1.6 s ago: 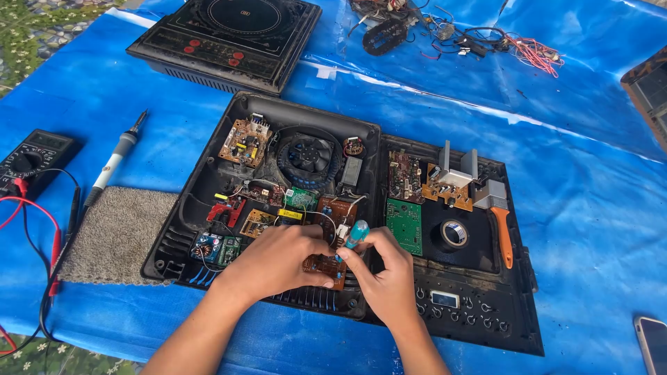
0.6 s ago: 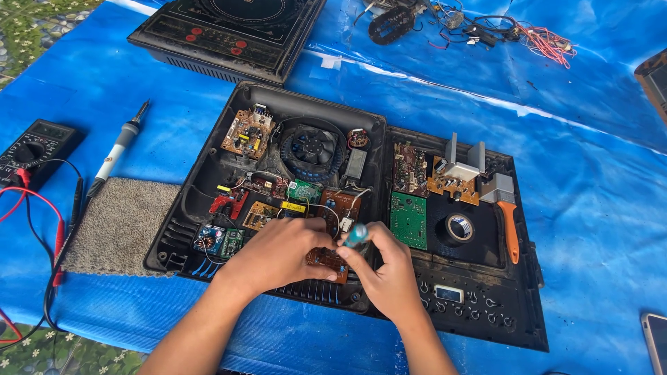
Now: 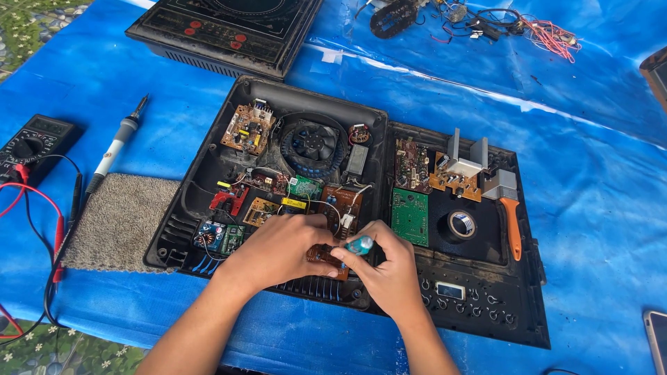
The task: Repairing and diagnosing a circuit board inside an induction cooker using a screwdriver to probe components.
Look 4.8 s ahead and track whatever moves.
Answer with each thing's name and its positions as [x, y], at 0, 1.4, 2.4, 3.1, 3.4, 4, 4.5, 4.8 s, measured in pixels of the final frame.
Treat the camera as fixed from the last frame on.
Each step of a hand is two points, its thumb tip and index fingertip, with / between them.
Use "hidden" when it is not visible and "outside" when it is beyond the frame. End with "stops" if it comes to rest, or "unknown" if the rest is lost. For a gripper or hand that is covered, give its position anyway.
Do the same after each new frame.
teal tester screwdriver: [356, 248] [439, 225] [378, 226] [314, 192] [307, 198] [300, 212] [312, 203] [320, 198]
left hand: [335, 277]/[335, 249] [318, 203]/[315, 207] [299, 214]/[301, 203] [292, 208]/[296, 206] [296, 208]/[296, 209] [284, 207]/[295, 212] [285, 210]/[292, 209] [283, 210]/[291, 208]
right hand: [336, 251]/[348, 246] [425, 228]/[418, 218] [365, 234]/[407, 197] [312, 201]/[318, 161] [304, 209]/[308, 172] [295, 222]/[298, 210] [306, 208]/[304, 201] [320, 198]/[316, 190]

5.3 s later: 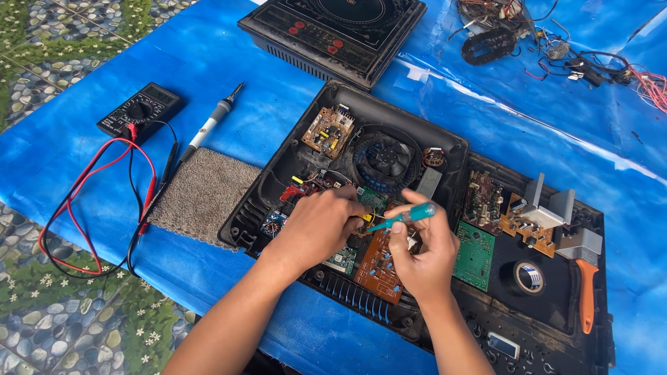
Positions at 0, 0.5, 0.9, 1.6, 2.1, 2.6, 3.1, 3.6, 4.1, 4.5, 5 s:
teal tester screwdriver: [402, 218] [400, 216] [400, 218] [395, 221] [382, 219] [377, 226] [357, 240] [346, 243] [365, 236] stops
left hand: [355, 220]/[362, 218] [356, 218]/[362, 220] [355, 218]/[362, 219] [357, 220]/[360, 225] [357, 218]/[359, 224] [358, 217]/[363, 223] [354, 223]/[358, 230] [343, 236]/[373, 213] [351, 222]/[370, 221] stops
right hand: [401, 221]/[405, 198] [401, 223]/[415, 190] [401, 223]/[408, 196] [395, 229]/[392, 208] [380, 231]/[373, 217] [368, 237]/[375, 223] [359, 245]/[355, 222] [355, 247]/[352, 231] [360, 244]/[368, 230] stops

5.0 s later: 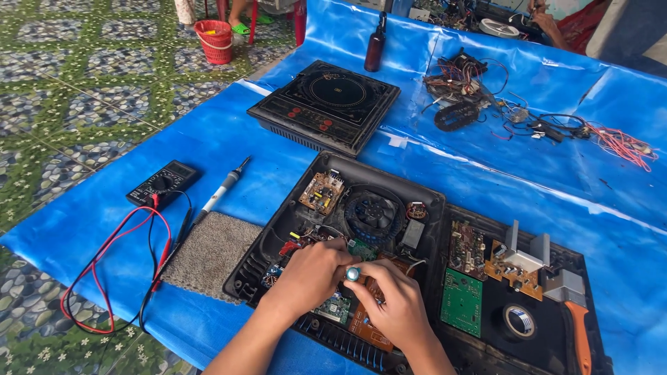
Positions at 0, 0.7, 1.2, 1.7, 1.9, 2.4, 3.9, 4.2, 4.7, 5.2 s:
left hand: [343, 267]/[355, 268] [345, 269]/[354, 272] [342, 265]/[351, 273] [344, 268]/[351, 275] [345, 269]/[355, 272] [332, 276]/[364, 270] [346, 267]/[359, 264] stops

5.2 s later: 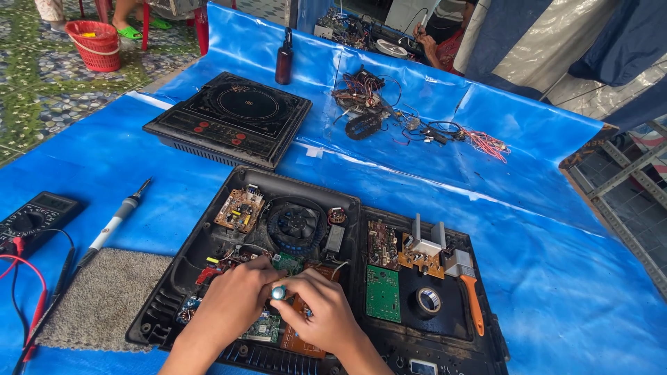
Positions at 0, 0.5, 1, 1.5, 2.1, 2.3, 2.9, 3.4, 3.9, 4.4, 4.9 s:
teal tester screwdriver: [278, 294] [281, 298] [299, 275] [307, 270] [288, 283] [285, 285] [281, 289] stops
left hand: [273, 284]/[284, 276] [275, 281]/[284, 279] [268, 282]/[284, 274] [266, 282]/[277, 289] [264, 286]/[267, 297] [262, 285]/[268, 295] [257, 289]/[266, 296] [255, 292]/[262, 296] [258, 288]/[261, 298] [262, 289]/[281, 284] [264, 287]/[282, 284]
right hand: [275, 300]/[278, 289] [273, 304]/[282, 292] [291, 281]/[290, 276] [301, 274]/[300, 271] [281, 292]/[277, 280] [280, 293]/[275, 273] [278, 297]/[273, 282] stops

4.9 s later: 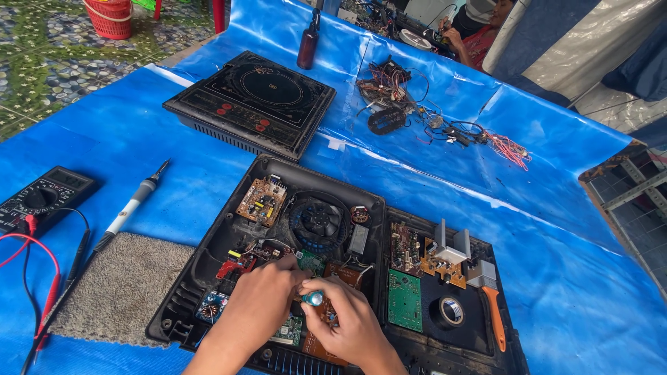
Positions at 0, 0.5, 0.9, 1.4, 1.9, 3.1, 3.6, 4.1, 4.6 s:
left hand: [288, 287]/[306, 285] [298, 281]/[309, 277] [290, 287]/[302, 287] [285, 293]/[304, 283] [288, 294]/[304, 282] [284, 289]/[304, 280] [276, 295]/[305, 280] [278, 292]/[303, 282] [287, 290]/[304, 286]

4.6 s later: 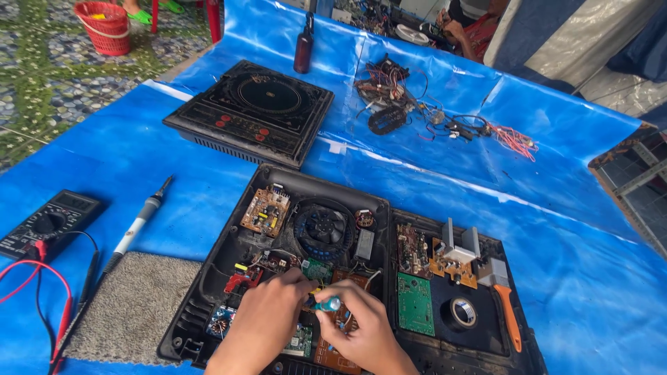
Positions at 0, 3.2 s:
left hand: [295, 301]/[312, 296] [306, 316]/[316, 288]

